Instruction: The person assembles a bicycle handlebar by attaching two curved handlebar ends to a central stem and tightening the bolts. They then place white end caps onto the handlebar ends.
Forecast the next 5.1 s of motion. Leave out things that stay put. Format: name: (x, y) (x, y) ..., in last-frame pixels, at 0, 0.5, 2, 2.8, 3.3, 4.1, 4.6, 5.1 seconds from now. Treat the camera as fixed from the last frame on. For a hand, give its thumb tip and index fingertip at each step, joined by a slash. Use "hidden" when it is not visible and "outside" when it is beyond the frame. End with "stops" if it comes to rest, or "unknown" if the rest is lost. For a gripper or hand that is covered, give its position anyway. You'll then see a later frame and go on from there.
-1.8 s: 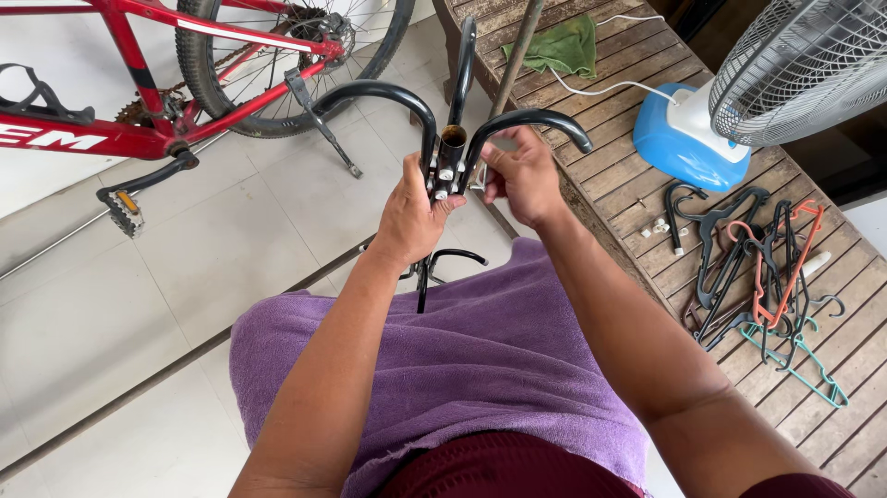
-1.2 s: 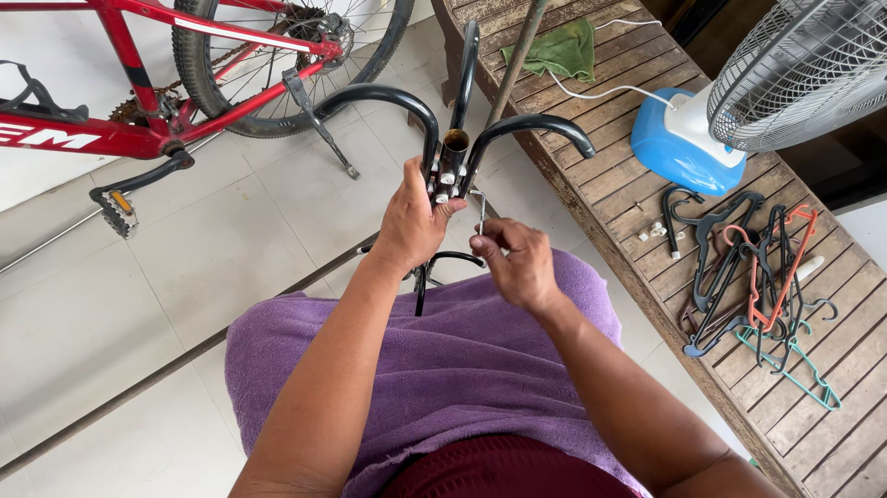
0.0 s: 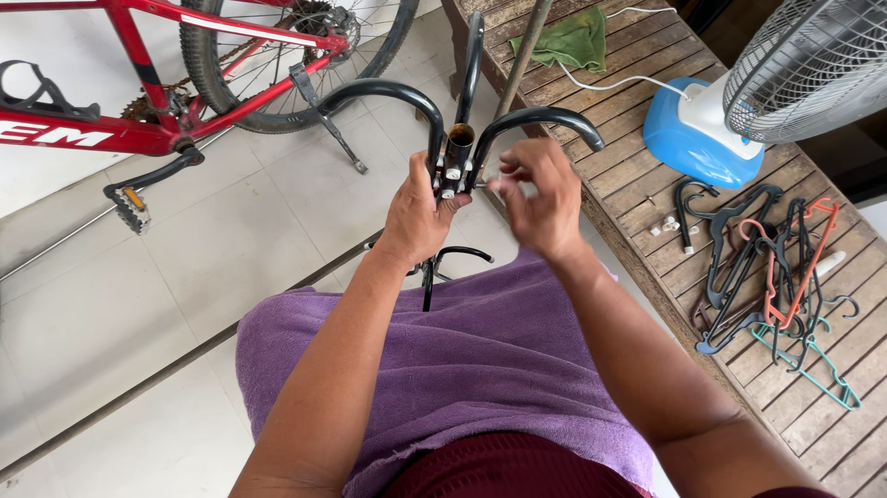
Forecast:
black metal stand with curved hooks: (453, 170) (454, 165) (451, 171) (446, 173) (449, 171) (472, 175) (470, 179) (470, 169)
curved black tube hook: (679, 201) (679, 201) (679, 201) (679, 201) (679, 201) (679, 201) (684, 194) (612, 157)
silver Allen key: (492, 183) (483, 194) (481, 183) (478, 189) (486, 188) (605, 198) (652, 202) (652, 202)
left hand: (469, 196)/(437, 155) (469, 191)/(438, 151) (466, 200)/(435, 156) (464, 196)/(431, 157) (466, 197)/(438, 158) (493, 176)/(462, 147) (503, 191)/(473, 158) (496, 180)/(474, 154)
right hand: (494, 184)/(510, 164) (480, 209)/(479, 223) (485, 154)/(476, 172) (471, 195)/(494, 195) (491, 186)/(483, 181) (686, 235)/(689, 236) (686, 244)/(696, 247) (630, 232)/(634, 233)

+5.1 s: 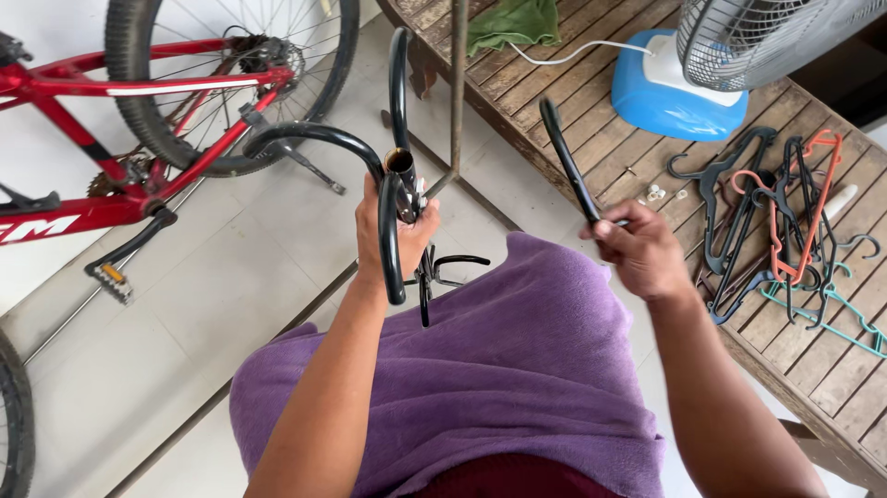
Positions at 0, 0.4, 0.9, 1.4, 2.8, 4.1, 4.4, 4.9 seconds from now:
curved black tube hook: (561, 149) (430, 90) (464, 129) (454, 118) (450, 158) (455, 134) stops
silver Allen key: (622, 177) (622, 177) (622, 177) (622, 177) hidden hidden hidden (411, 194)
left hand: (436, 202)/(408, 180) (466, 239)/(398, 168) (446, 200)/(394, 172) (435, 180)/(389, 183) (429, 193)/(398, 181) (429, 190)/(383, 186) stops
right hand: (598, 224)/(603, 224) (446, 215)/(451, 200) (427, 214)/(434, 214) (421, 203)/(424, 201) (617, 169)/(619, 166) (412, 200)/(424, 195) (415, 188)/(431, 195) (419, 199)/(432, 176)

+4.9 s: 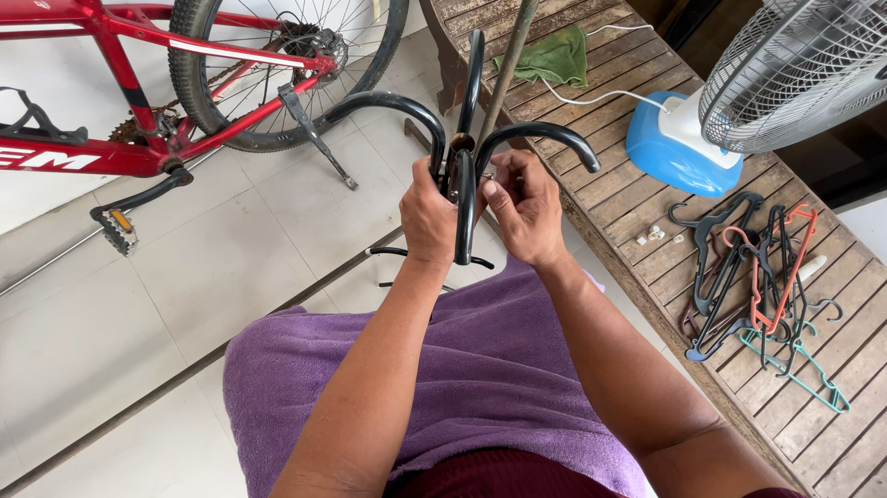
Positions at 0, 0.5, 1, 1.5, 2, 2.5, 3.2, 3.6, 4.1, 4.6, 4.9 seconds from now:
silver Allen key: (489, 172) hidden hidden hidden hidden (494, 179) (498, 189) (504, 184) (502, 166) (497, 189) (504, 186)
right hand: (484, 182)/(496, 165) (497, 169)/(495, 175) (488, 175)/(491, 179) (488, 167)/(492, 193) (521, 217)/(516, 216) (496, 184)/(503, 178) (499, 179)/(505, 184) (516, 163)/(501, 169) (508, 138)/(500, 162) (489, 234)/(498, 216) (486, 205)/(510, 187)

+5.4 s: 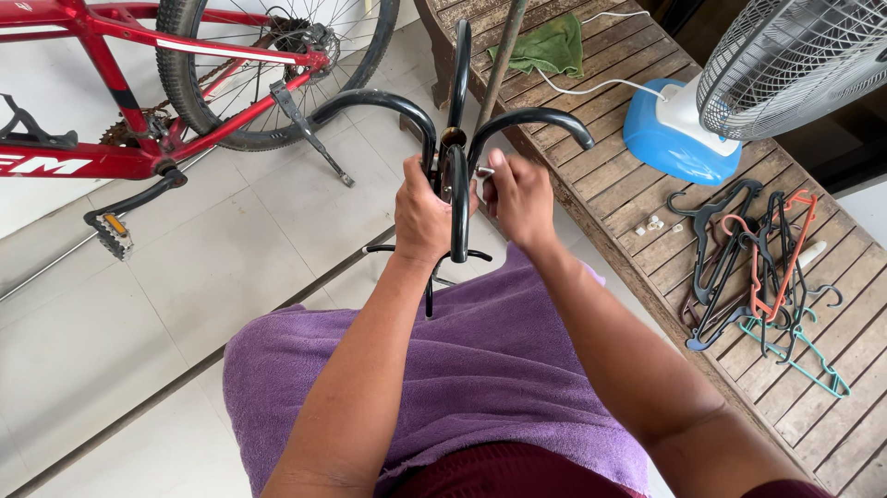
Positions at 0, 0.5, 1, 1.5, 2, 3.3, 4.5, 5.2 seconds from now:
black metal stand with curved hooks: (450, 170) (451, 168) (450, 168) (448, 167) (449, 170) (439, 173) (575, 148) (594, 151)
curved black tube hook: (520, 115) (523, 114) (522, 113) (519, 113) (520, 114) (497, 111) (593, 134) (623, 119)
silver Allen key: (486, 172) (500, 170) (484, 170) (493, 177) (488, 163) (478, 184) (619, 203) (619, 203)
left hand: (474, 183)/(434, 160) (473, 180)/(433, 159) (473, 181)/(435, 159) (477, 175)/(432, 157) (472, 182)/(437, 159) (459, 185)/(420, 161) (556, 180)/(527, 151) (560, 201)/(527, 136)
right hand: (493, 156)/(489, 185) (498, 187)/(526, 154) (495, 169)/(488, 189) (485, 212)/(476, 204) (486, 133)/(483, 159) (497, 161)/(492, 197) (646, 216)/(652, 220) (642, 196)/(635, 193)

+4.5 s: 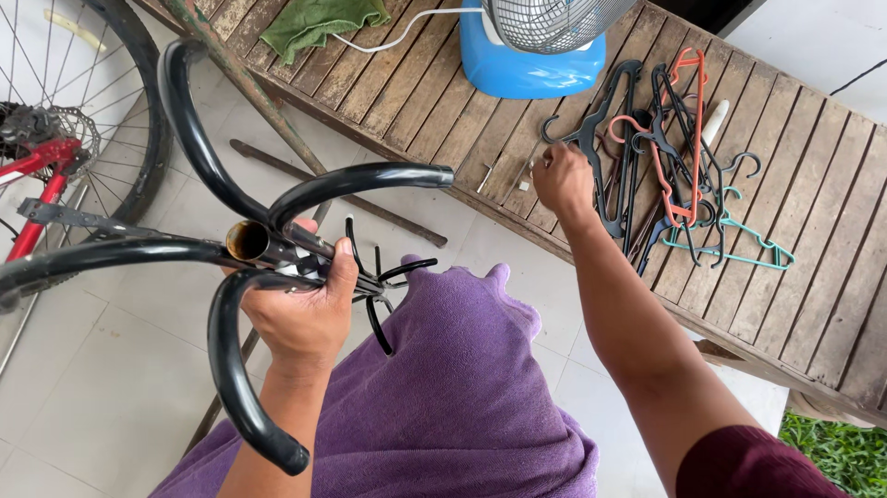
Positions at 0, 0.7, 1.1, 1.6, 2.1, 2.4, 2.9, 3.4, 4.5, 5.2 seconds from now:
black metal stand with curved hooks: (295, 257) (301, 275) (298, 290) (291, 287) (295, 289) (263, 296) (270, 314) (246, 298) (208, 308) (207, 359)
curved black tube hook: (353, 177) (369, 153) (371, 141) (378, 150) (382, 155) (363, 174) (377, 203) (269, 243) (141, 378) (180, 356)
white plastic end cap: hidden (496, 178) (471, 175) (464, 168) (459, 165) (448, 205) (461, 239) (360, 314) (193, 475) (219, 469)
left hand: (349, 245)/(289, 230) (360, 278)/(253, 234) (507, 282)/(484, 244) (423, 194)/(404, 147) (439, 205)/(409, 154) (393, 249)/(391, 166) (385, 237)/(377, 219) (263, 256)/(266, 282) (125, 393)/(149, 383) (244, 240)/(255, 235)
right hand: (536, 159)/(546, 158) (489, 187)/(482, 180) (472, 177)/(479, 161) (466, 180)/(467, 164) (462, 171)/(458, 171) (447, 212)/(434, 177) (517, 101)/(437, 171) (493, 138)/(498, 141) (512, 162)/(514, 153) (361, 192)/(356, 175)

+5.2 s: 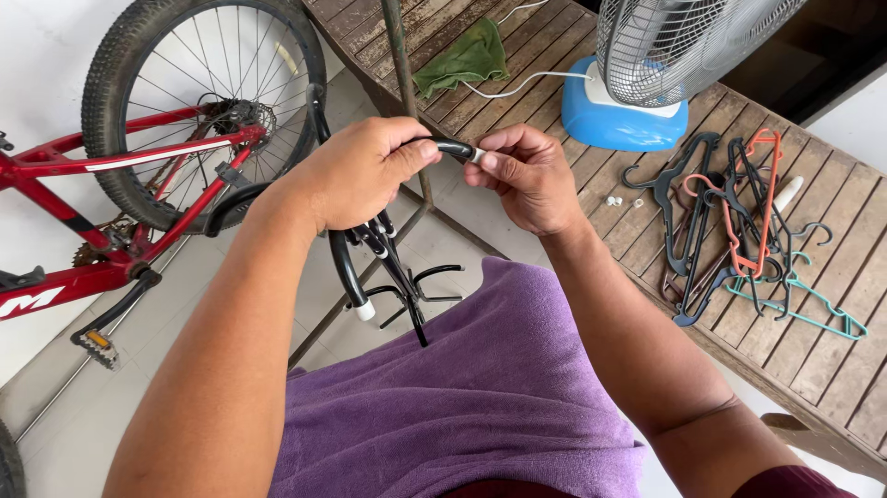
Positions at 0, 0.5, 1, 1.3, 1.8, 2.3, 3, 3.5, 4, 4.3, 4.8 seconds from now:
black metal stand with curved hooks: (377, 235) (372, 240) (374, 246) (377, 245) (377, 245) (324, 238) (323, 264) (316, 271) (321, 274) (338, 287) (303, 267)
curved black tube hook: (340, 249) (347, 260) (366, 257) (343, 265) hidden hidden (179, 247) (173, 248) (183, 240) (186, 251) hidden
white plastic end cap: (366, 311) (371, 316) (391, 309) (372, 326) (352, 342) (269, 323) (148, 295) (137, 299) (143, 286) hidden hidden
white plastic end cap: (478, 155) (474, 156) (470, 158) (467, 159) (459, 174) (382, 243) (359, 310) (349, 335) (346, 337) (327, 355) hidden
white plastic end cap: (618, 202) (618, 202) (618, 202) (618, 202) (604, 207) (609, 206) (379, 143) (382, 156) (384, 169) (386, 177) (313, 182)
left hand: (432, 153)/(426, 162) (435, 147)/(423, 164) (432, 139)/(427, 146) (434, 155)/(423, 162) (354, 218)/(359, 184) (284, 201)/(312, 189) (353, 133)/(326, 117) (351, 146)/(341, 174) (363, 153)/(356, 177) (373, 184)/(356, 177) (598, 239)/(589, 214)
right hand: (489, 156)/(488, 144) (464, 131)/(455, 132) (454, 110)/(442, 100) (528, 138)/(512, 139) (599, 216)/(610, 204) (607, 208)/(615, 206) (396, 115)/(381, 135) (384, 123)/(371, 151) (382, 126)/(371, 160) (465, 179)/(452, 167) (607, 221)/(619, 197)

